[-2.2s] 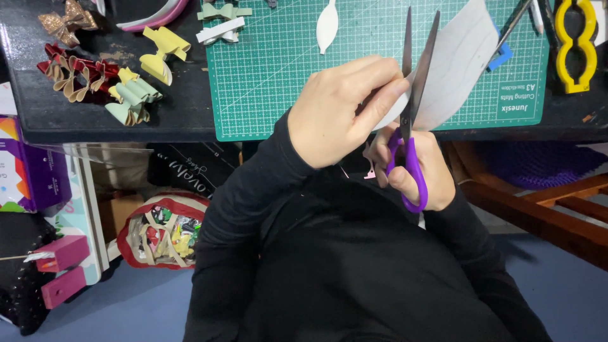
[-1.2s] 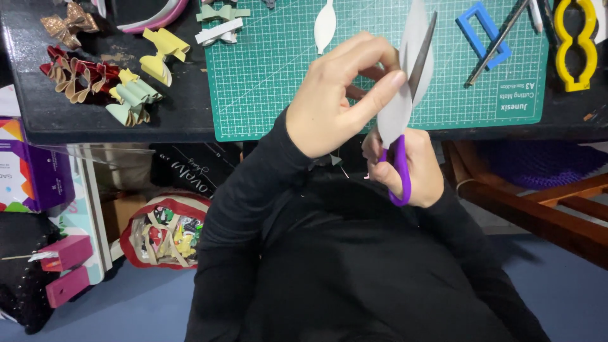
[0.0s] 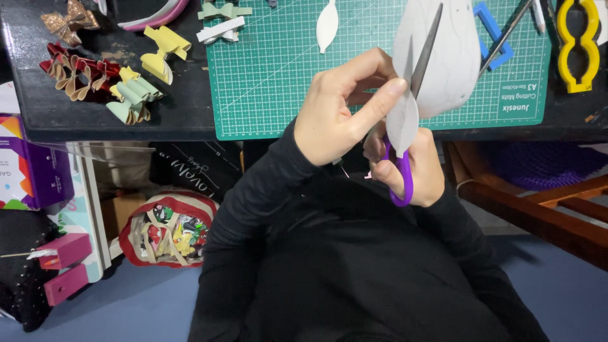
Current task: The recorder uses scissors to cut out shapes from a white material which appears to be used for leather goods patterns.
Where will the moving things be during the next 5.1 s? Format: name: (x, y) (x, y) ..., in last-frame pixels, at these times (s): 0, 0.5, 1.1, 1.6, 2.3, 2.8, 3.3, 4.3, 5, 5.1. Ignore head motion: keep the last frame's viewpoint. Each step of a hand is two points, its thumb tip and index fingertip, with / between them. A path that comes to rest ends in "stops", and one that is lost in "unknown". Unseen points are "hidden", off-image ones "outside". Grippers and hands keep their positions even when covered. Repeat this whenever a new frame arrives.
purple-handled scissors: (405, 123) (405, 122) (408, 123) (411, 123) (418, 125) stops
white traced sheet with colorful reverse: (440, 57) (460, 46) (454, 40) (456, 42) (466, 49) (489, 56) (491, 67) (487, 85) (475, 92) (474, 92)
white double-lobed bow cutout: (403, 100) (408, 95) (414, 100) (416, 104) (413, 112) (410, 116) (406, 119) (397, 123) (391, 125) (390, 126)
left hand: (399, 88)/(399, 88) (402, 68)/(399, 73) (401, 77)/(408, 66) (407, 81)/(415, 67) (408, 85)/(411, 77) (411, 87)/(418, 80) (411, 84)/(412, 88) (414, 86)/(420, 85) (415, 83)/(411, 94) (414, 86)/(411, 97)
right hand: (379, 167)/(382, 157) (385, 175)/(379, 156) (393, 180)/(379, 158) (398, 180)/(381, 151) (387, 179)/(393, 165) (400, 185)/(390, 159) (397, 181)/(397, 170) (400, 179)/(394, 165) (406, 183)/(390, 150) (405, 185)/(390, 155)

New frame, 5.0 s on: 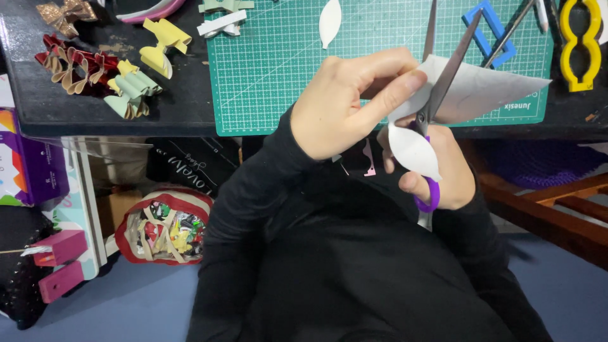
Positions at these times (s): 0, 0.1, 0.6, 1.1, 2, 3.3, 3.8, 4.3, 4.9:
purple-handled scissors: (422, 121) (421, 121) (422, 124) (423, 124) (422, 124) (449, 50) (497, 66) (526, 73) (494, 55)
white traced sheet with colorful reverse: (477, 91) (475, 91) (472, 98) (457, 105) (450, 89) (402, 25) (402, 25) (410, 26) (403, 34)
white double-lobed bow cutout: (392, 123) (391, 124) (385, 128) (380, 133) (384, 129) (316, 21) (330, 10) (320, 2) (320, 2)
left hand: (417, 82)/(412, 93) (416, 84)/(412, 95) (414, 84)/(407, 94) (412, 97)/(412, 101) (417, 93)/(414, 105) outside/(341, 0) outside (407, 65)/(425, 32) (404, 41)/(405, 46)
right hand: (407, 182)/(389, 149) (406, 184)/(389, 154) (399, 181)/(403, 165) (414, 185)/(405, 168) (406, 178)/(396, 164) (421, 80)/(421, 92) (467, 99)/(460, 109) (492, 107)/(477, 111) (432, 85)/(440, 85)

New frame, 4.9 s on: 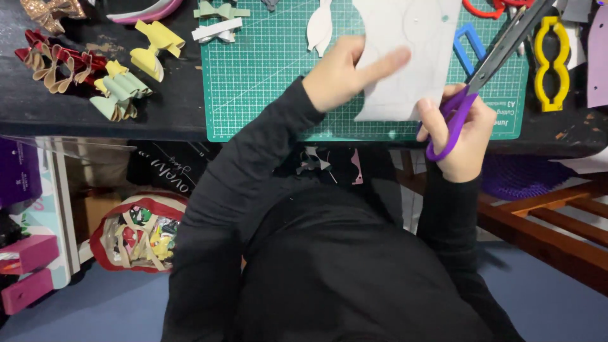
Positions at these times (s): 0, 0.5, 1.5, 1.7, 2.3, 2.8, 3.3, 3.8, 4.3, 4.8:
purple-handled scissors: (480, 78) (484, 74) (507, 67) (498, 56) (388, 143) (392, 138) (394, 141) (397, 143) (404, 141) (404, 141)
white traced sheet with colorful reverse: (407, 55) (391, 66) (374, 83) (361, 79) (339, 61) (338, 69) (339, 74) (340, 78) (351, 82) (353, 83)
left hand: (400, 60)/(399, 63) (387, 80)/(385, 83) (384, 117)/(379, 87) (386, 110)/(382, 71) (375, 86)/(374, 70) (380, 93)/(385, 72) (381, 100)/(388, 86) (383, 100)/(391, 90) (388, 111)/(393, 107) (388, 112)/(391, 109)
right hand: (422, 102)/(430, 102) (429, 101)/(430, 97) (433, 96)/(439, 88) (427, 84)/(439, 80) (365, 189)/(369, 176) (370, 183)/(374, 170) (370, 188)/(379, 175) (366, 186)/(381, 177) (371, 188)/(382, 174) (370, 188)/(383, 177)

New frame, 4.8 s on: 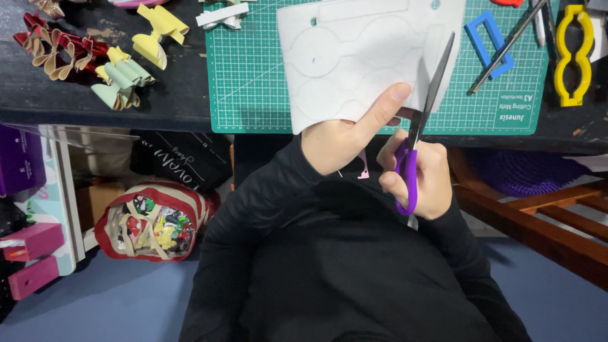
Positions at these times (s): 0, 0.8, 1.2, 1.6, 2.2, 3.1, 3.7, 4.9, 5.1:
purple-handled scissors: (415, 131) (422, 130) (422, 129) (426, 127) (427, 129) (436, 125) (439, 112) (432, 87) (451, 79)
white traced sheet with colorful reverse: (368, 59) (377, 66) (376, 66) (381, 72) (384, 73) (387, 81) (387, 84) (381, 70) (373, 62)
narrow colorful offcut strip: hidden hidden hidden hidden hidden hidden hidden (447, 89) (417, 28)
left hand: (400, 99)/(403, 96) (405, 106)/(411, 110) (406, 108)/(411, 104) (409, 112)/(412, 121) (408, 116)/(411, 115) (413, 120)/(410, 142) (410, 120)/(411, 131) (403, 101)/(406, 96) (396, 97)/(400, 89)
right hand: (379, 180)/(392, 168) (385, 177)/(396, 163) (384, 173)/(398, 166) (390, 174)/(399, 161) (387, 167)/(399, 164) (394, 168)/(400, 159) (401, 158)/(401, 157) (400, 109)/(397, 121) (422, 102)/(413, 114)

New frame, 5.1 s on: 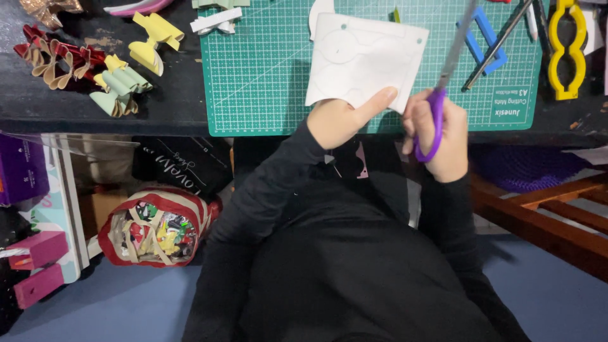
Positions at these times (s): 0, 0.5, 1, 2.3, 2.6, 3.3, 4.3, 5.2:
purple-handled scissors: (445, 76) (490, 57) (447, 60) hidden hidden (381, 123) (382, 127) (386, 123)
white traced sheet with colorful reverse: (366, 62) (391, 55) (325, 32) (330, 28) (334, 25) (350, 39) (356, 46) (367, 44)
left hand: (390, 96)/(394, 88) (383, 94)/(383, 88) (342, 64)/(345, 58) (353, 82)/(352, 68) (355, 78)/(353, 64) (364, 94)/(355, 72) (367, 100)/(355, 84) (375, 116)/(362, 85)
right hand: (416, 100)/(408, 113) (429, 87)/(429, 94) (415, 64)/(433, 57) unknown

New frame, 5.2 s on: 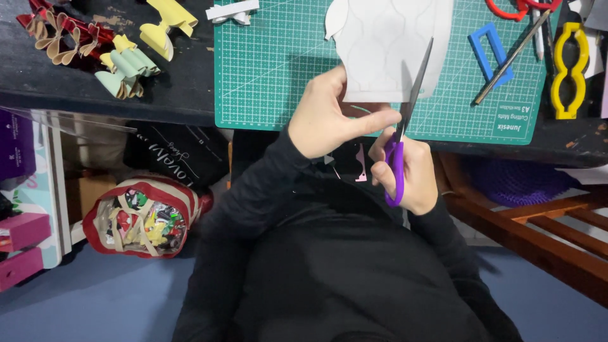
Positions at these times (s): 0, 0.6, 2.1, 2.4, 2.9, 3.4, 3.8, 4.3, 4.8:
purple-handled scissors: (401, 126) (409, 128) (423, 130) stops
white traced sheet with colorful reverse: (392, 46) (449, 49) (453, 63) (453, 63) (453, 62) (451, 63) (446, 71) stops
left hand: (395, 118)/(381, 86) (402, 91)/(398, 89) (408, 86)/(398, 82) (408, 87)/(396, 83) (408, 88)/(398, 84) (407, 82)/(402, 87) (410, 91)/(401, 94) (410, 92)/(400, 97) (409, 81)/(400, 80)
right hand: (373, 166)/(381, 160) (376, 165)/(390, 159) (399, 182)/(417, 168) (400, 184)/(419, 170) stops

